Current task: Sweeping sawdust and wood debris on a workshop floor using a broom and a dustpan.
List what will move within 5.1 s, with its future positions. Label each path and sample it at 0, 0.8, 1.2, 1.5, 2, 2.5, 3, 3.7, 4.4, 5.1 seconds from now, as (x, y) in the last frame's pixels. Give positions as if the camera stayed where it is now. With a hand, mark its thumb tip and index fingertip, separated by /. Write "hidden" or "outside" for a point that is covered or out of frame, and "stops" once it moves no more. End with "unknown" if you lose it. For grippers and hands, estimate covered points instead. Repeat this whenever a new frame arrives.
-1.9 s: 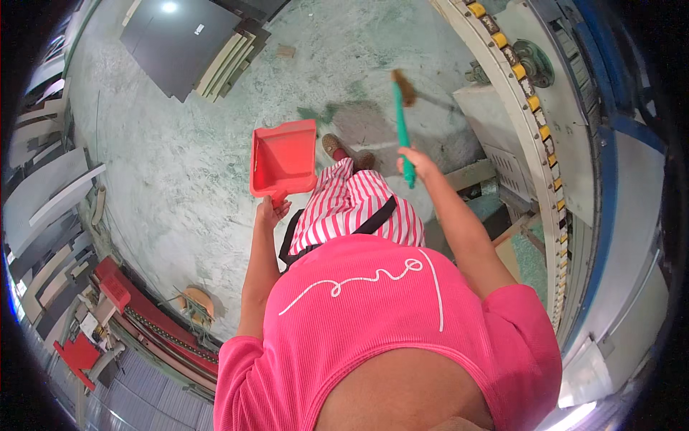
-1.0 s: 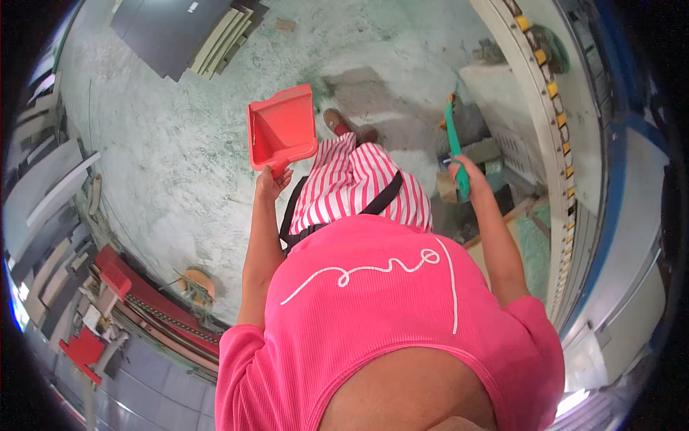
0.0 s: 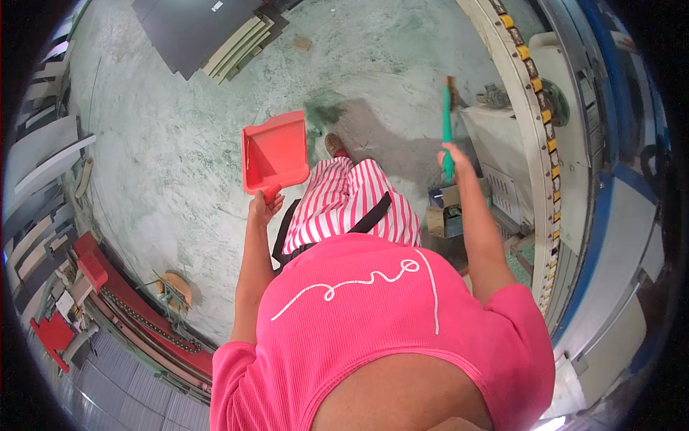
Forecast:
red plastic dustpan: (274, 154) (267, 151) (271, 139) (276, 164) (295, 174) (286, 165) (275, 167) (266, 164) (251, 154) (255, 157)
green-handled broom: (447, 127) (357, 106) (437, 92) (426, 68) (346, 73) (427, 59) (394, 37) (283, 69) (389, 11) (259, 59)
left hand: (260, 189)/(275, 189) (256, 184)/(271, 183) (263, 180)/(278, 179) (278, 204)/(291, 200) (300, 210)/(310, 205) (291, 200)/(303, 195) (281, 205)/(295, 200) (274, 196)/(286, 189) (261, 189)/(273, 183) (268, 188)/(279, 179)
right hand: (444, 144)/(445, 151) (384, 134)/(384, 132) (432, 110)/(435, 112) (415, 75)/(419, 80) (360, 88)/(365, 94) (424, 76)/(426, 81) (378, 40)/(381, 42) (304, 73)/(310, 76) (380, 8)/(382, 11) (287, 52)/(297, 52)

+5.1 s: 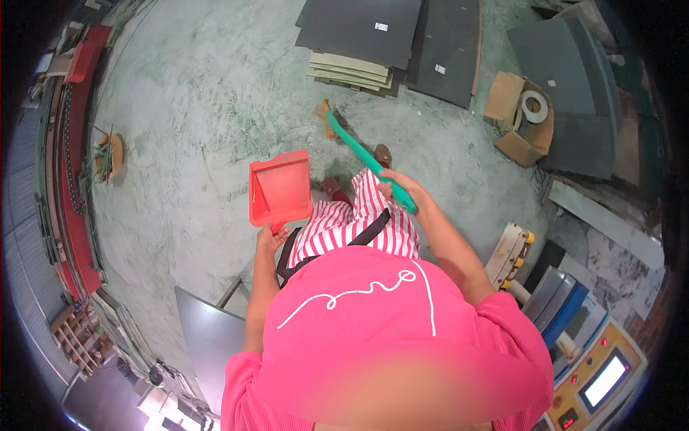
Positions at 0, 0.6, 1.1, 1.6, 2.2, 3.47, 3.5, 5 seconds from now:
red plastic dustpan: (280, 190) (294, 164) (301, 146) (265, 199) (251, 253) (262, 252) (262, 252) (259, 187)
green-handled broom: (363, 154) (477, 134) (455, 130) (380, 130) (378, 156) (343, 198) (338, 199) (288, 91)
left hand: (268, 221)/(280, 222) (278, 194)/(291, 197) (295, 183)/(312, 184) (267, 228)/(278, 225) (255, 282)/(264, 279) (261, 278)/(271, 278) (261, 277)/(271, 277) (276, 221)/(284, 212)
right hand: (382, 176)/(387, 183) (467, 139)/(467, 143) (452, 146)/(454, 150) (402, 150)/(404, 151) (372, 177)/(375, 180) (344, 209)/(351, 212) (337, 211)/(344, 214) (310, 91)/(318, 92)

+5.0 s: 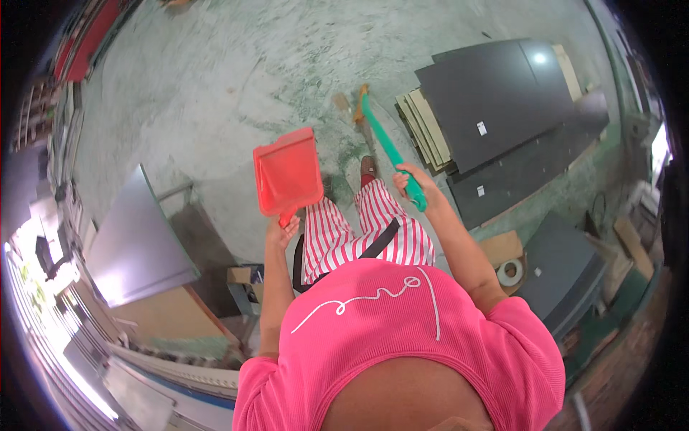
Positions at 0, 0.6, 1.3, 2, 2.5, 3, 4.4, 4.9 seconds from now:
red plastic dustpan: (287, 173) (310, 227) (328, 287) (368, 267) (368, 270) (365, 267) (367, 261) (370, 268)
green-handled broom: (388, 145) (364, 130) (359, 240) (362, 161) (371, 203) (372, 164) (372, 111) (389, 135)
left hand: (278, 214)/(289, 212) (321, 256)/(331, 250) (355, 293)/(358, 283) (392, 277)/(394, 268) (391, 279)/(393, 271) (388, 277)/(391, 269) (396, 268)/(397, 258) (391, 276)/(392, 266)
right hand: (401, 166)/(405, 174) (374, 130)/(379, 136) (388, 227)/(393, 224) (386, 142)/(395, 140) (401, 183)/(403, 179) (397, 149)/(404, 145) (410, 93)/(399, 89) (422, 113)/(415, 110)

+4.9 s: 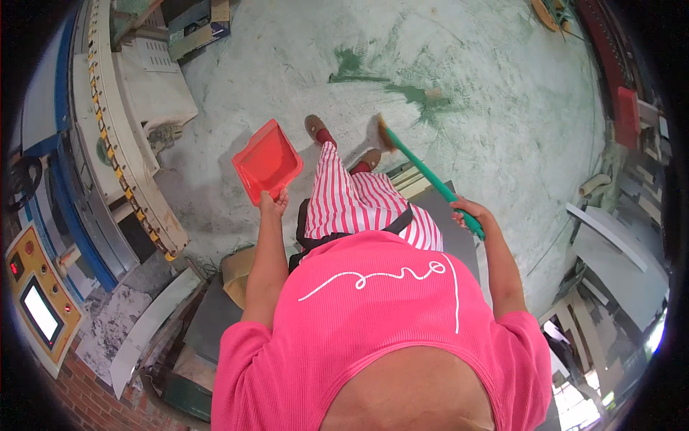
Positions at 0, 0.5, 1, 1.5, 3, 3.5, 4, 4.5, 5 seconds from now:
red plastic dustpan: (267, 163) (257, 128) (229, 138) (232, 103) (261, 60) (254, 59) (278, 43) (296, 6) outside
green-handled broom: (426, 172) (401, 133) (289, 102) (386, 101) (404, 90) (320, 48) (430, 75) (392, 28) (404, 18)
thin dark green strip: (362, 79) (362, 79) (362, 79) (351, 74) (430, 88) stops
left hand: (264, 189)/(275, 187) (253, 165)/(262, 162) (226, 167)/(235, 165) (223, 135)/(233, 134) (242, 89)/(250, 91) (233, 87)/(244, 90) (258, 64)/(267, 67) (271, 19)/(279, 24) outside
right hand: (453, 205)/(450, 197) (434, 170)/(428, 161) (301, 115)/(305, 119) (403, 125)/(403, 134) (417, 121)/(415, 130) (330, 62)/(331, 69) (442, 99)/(437, 105) (403, 57)/(399, 61) (407, 33)/(404, 38)

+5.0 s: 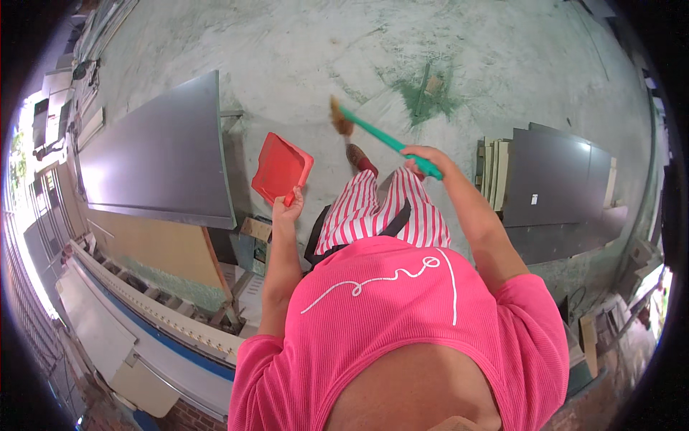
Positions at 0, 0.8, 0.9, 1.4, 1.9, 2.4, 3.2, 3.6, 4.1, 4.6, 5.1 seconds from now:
red plastic dustpan: (281, 169) (277, 153) (272, 154) (273, 137) (271, 81) (266, 65) outside outside outside outside (342, 2)
green-handled broom: (385, 139) (335, 140) (322, 142) (389, 90) (354, 76) (388, 45) outside (392, 17) (417, 100) (413, 224) (462, 159)
left hand: (286, 194)/(294, 186) (273, 181)/(285, 176) (270, 182)/(281, 177) (271, 163)/(280, 159) (265, 109)/(275, 107) (259, 88)/(269, 87) (264, 9)/(273, 12) outside outside outside (304, 6)/(313, 13)
right hand: (405, 152)/(406, 153) (358, 159)/(359, 160) (342, 157)/(344, 158) (411, 110)/(413, 112) (380, 98)/(380, 97) (403, 63)/(403, 66) outside (397, 36)/(394, 42) (378, 120)/(375, 126) (420, 217)/(415, 216) (446, 143)/(441, 144)

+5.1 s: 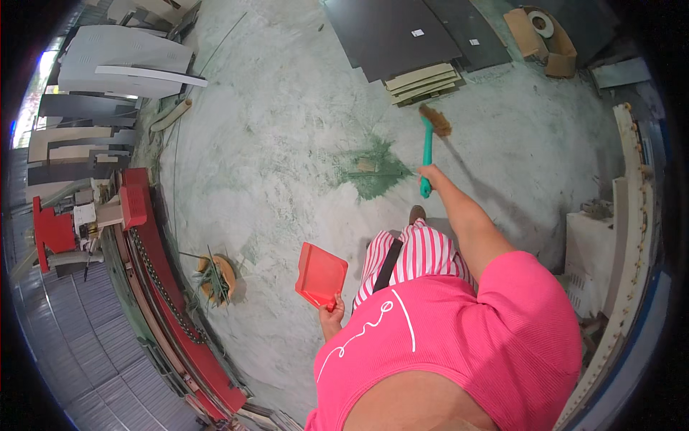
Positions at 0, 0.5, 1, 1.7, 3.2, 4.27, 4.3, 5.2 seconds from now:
red plastic dustpan: (321, 276) (326, 266) (321, 269) (318, 270) (292, 255) (272, 264) (273, 264) (279, 262)
green-handled broom: (427, 149) (406, 153) (386, 129) (405, 161) (417, 222) (363, 249) (365, 251) (345, 257)
left hand: (329, 303)/(333, 295) (331, 293)/(337, 285) (331, 301)/(336, 295) (330, 298)/(334, 292) (293, 283)/(300, 278) (270, 288)/(278, 285) stops
right hand: (419, 168)/(421, 171) (423, 175)/(423, 169) (393, 144)/(398, 134) (429, 189)/(428, 181) (416, 239)/(419, 241) (363, 261)/(364, 269) (365, 260)/(365, 270) (347, 264)/(345, 270)

